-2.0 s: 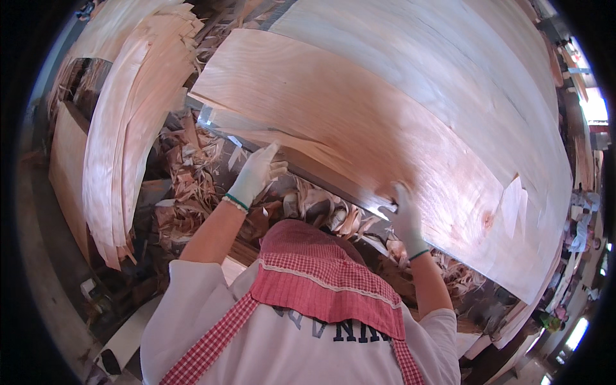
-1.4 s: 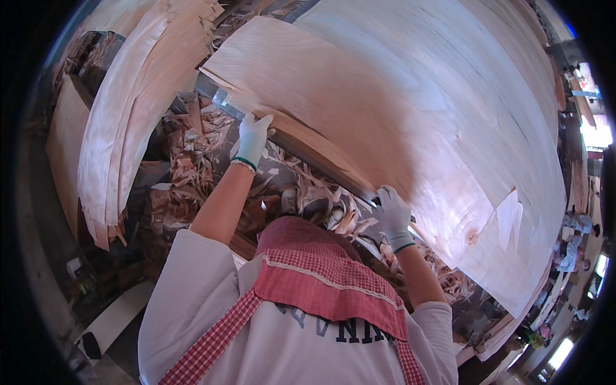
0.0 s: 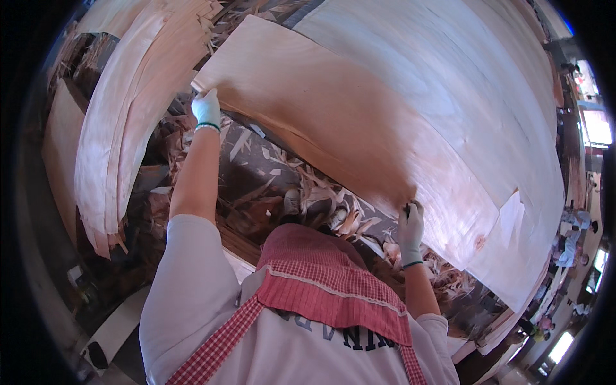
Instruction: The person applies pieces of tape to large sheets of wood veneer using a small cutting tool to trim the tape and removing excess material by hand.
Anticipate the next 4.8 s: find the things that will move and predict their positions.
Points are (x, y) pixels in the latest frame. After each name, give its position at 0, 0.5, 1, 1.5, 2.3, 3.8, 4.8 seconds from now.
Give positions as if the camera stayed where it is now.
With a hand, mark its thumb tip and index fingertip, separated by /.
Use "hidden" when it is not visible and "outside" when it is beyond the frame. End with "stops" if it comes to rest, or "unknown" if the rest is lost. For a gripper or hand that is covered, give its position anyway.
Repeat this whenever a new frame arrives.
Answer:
long reddish wood veneer sheet: (346, 130) (350, 130) (350, 130) (350, 130) (350, 130) (383, 156) (375, 110)
small black cutting knife: (407, 209) (402, 206) (316, 136) (337, 167) (417, 173) (481, 266) (434, 161)
left hand: (214, 87)/(212, 90) (317, 133)/(313, 113) (287, 111)/(279, 97) (280, 114)/(279, 97) (327, 133)/(323, 116) (316, 133)/(310, 125) (309, 126)/(305, 124)
right hand: (403, 208)/(407, 207) (400, 210)/(403, 199) (318, 145)/(327, 144) (336, 174)/(341, 174) (419, 180)/(420, 175) (490, 254)/(486, 255) (433, 165)/(438, 157)

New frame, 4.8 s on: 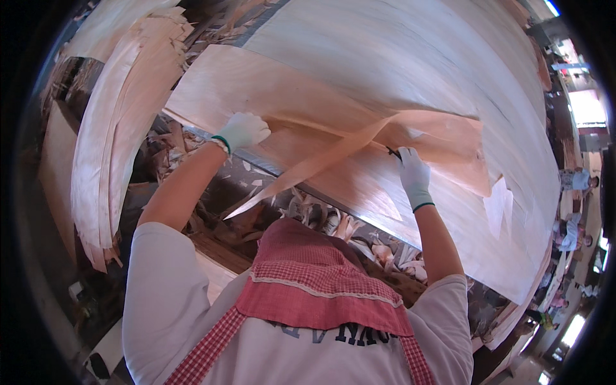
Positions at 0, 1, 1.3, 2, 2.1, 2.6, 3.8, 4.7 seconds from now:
long reddish wood veneer sheet: (332, 111) (406, 19) (439, 25) (423, 45) stops
small black cutting knife: (396, 154) (468, 19) (511, 63) (537, 176) (546, 167) (567, 150) (260, 208) (299, 188)
long white tape strip: hidden (562, 65) (562, 65) hidden hidden (587, 95) (238, 186) (288, 172)
left hand: (263, 133)/(261, 132) (284, 112)/(289, 87) (329, 57)/(332, 36) (572, 62)/(565, 53) (573, 75)/(568, 71) (527, 113)/(517, 100) (216, 153)/(217, 153) (271, 166)/(280, 143)
right hand: (396, 158)/(400, 149) (474, 32)/(476, 33) (511, 73)/(514, 70) (550, 157)/(543, 152) (559, 147)/(552, 141) (581, 132)/(576, 133) (253, 207)/(258, 204) (286, 183)/(288, 188)

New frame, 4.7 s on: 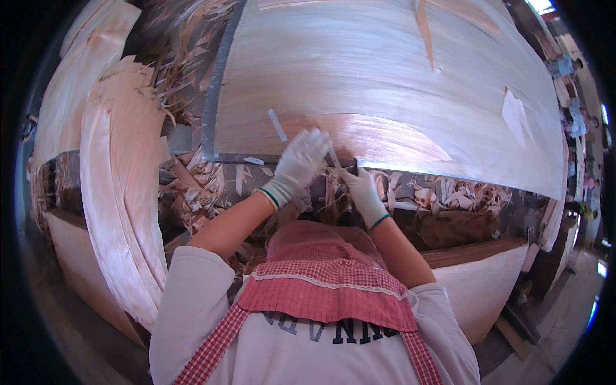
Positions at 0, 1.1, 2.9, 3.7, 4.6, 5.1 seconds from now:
small black cutting knife: (355, 168) (439, 178) (398, 130) (430, 167) (378, 198) (412, 181)
long white tape strip: (334, 159) (427, 165) (388, 130) (402, 177) (379, 173) (408, 171)
left hand: (318, 159)/(317, 134) (250, 251)/(248, 247) (378, 137)/(388, 119) (412, 159)/(427, 144) (368, 169)/(380, 156) (376, 157)/(379, 153)
right hand: (341, 169)/(343, 173) (431, 174)/(429, 173) (389, 128)/(394, 128) (421, 158)/(417, 167) (387, 177)/(385, 178) (412, 176)/(407, 177)

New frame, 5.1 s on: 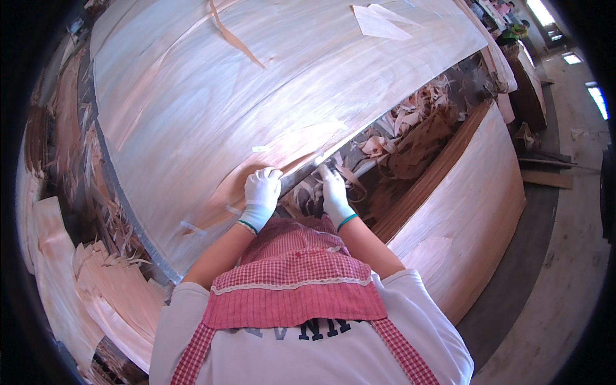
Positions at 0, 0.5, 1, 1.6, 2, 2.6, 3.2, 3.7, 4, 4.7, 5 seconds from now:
small black cutting knife: (324, 169) (332, 144) (338, 144) (289, 157) (192, 193) (178, 216) (103, 146) (89, 109) (101, 77) (115, 61) (117, 67)
long white tape strip: (319, 162) (323, 144) (323, 147) hidden hidden hidden hidden hidden hidden hidden hidden
left hand: (279, 180)/(279, 175) (312, 149)/(312, 144) (313, 155)/(312, 143) (199, 273)/(195, 266) (165, 300)/(160, 293) (102, 273)/(101, 266) (79, 221)/(81, 217) (56, 147)/(59, 144) (65, 103)/(68, 100) (90, 49)/(93, 48) (105, 29)/(110, 28)
right hand: (320, 167)/(318, 170) (321, 143)/(320, 146) (329, 143)/(328, 145) (286, 137)/(281, 145) (184, 196)/(187, 194) (175, 219)/(183, 215) (99, 147)/(106, 144) (86, 109)/(92, 110) (98, 77)/(103, 78) (113, 61)/(116, 64) (115, 67)/(117, 71)

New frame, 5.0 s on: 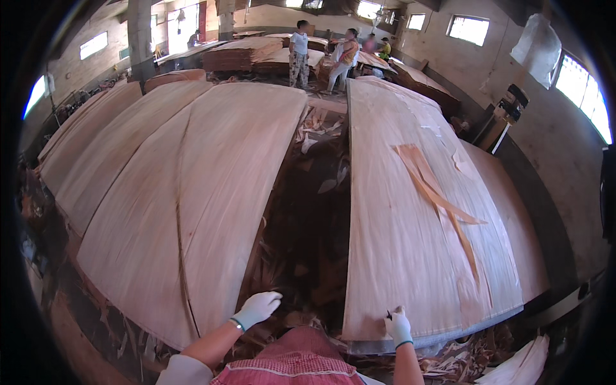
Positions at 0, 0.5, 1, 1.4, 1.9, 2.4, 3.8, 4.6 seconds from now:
long reddish wood veneer sheet: (447, 217) (447, 217) (447, 217) (429, 194) (431, 204) (430, 207) (430, 215) (437, 206)
small black cutting knife: (390, 316) (386, 324) (383, 318) hidden hidden hidden (436, 230) (436, 210)
left hand: (279, 302)/(280, 297) (327, 242)/(329, 241) (389, 204)/(390, 205) (409, 182)/(413, 176) (416, 184)/(417, 182) (422, 182)/(421, 183) (423, 177)/(422, 180) (426, 183)/(421, 193)
right hand: (386, 319)/(390, 319) (380, 325)/(385, 325) (380, 320)/(382, 319) (381, 325)/(388, 327) (387, 321)/(388, 330) (409, 324)/(410, 331) (434, 232)/(439, 228) (437, 211)/(440, 211)

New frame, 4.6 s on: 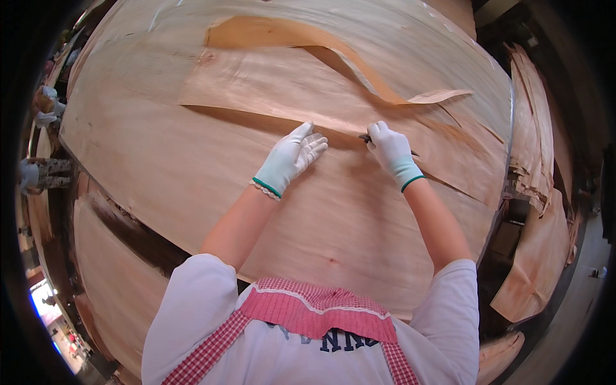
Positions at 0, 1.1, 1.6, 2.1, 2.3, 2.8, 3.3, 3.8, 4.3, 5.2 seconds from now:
long reddish wood veneer sheet: (337, 96) (392, 76) (357, 101) (319, 90) (309, 83) (282, 62) stops
small black cutting knife: (369, 139) (481, 204) (426, 198) (428, 200) (441, 203) (325, 75) (199, 67) (340, 133) (412, 177) (411, 94)
left hand: (304, 122)/(310, 128) (345, 38)/(342, 52) (247, 72)/(245, 75) (243, 77)/(237, 84) (211, 82)/(201, 86) (184, 61)/(183, 52) (182, 63)/(184, 52) (279, 79)/(277, 60) (372, 124)/(378, 107) (195, 57)/(186, 49)
right hand: (372, 138)/(374, 134) (494, 191)/(495, 197) (433, 176)/(433, 174) (436, 176)/(434, 174) (444, 173)/(439, 180) (327, 82)/(331, 82) (205, 70)/(212, 71) (340, 138)/(350, 138) (421, 184)/(423, 184) (408, 102)/(409, 97)

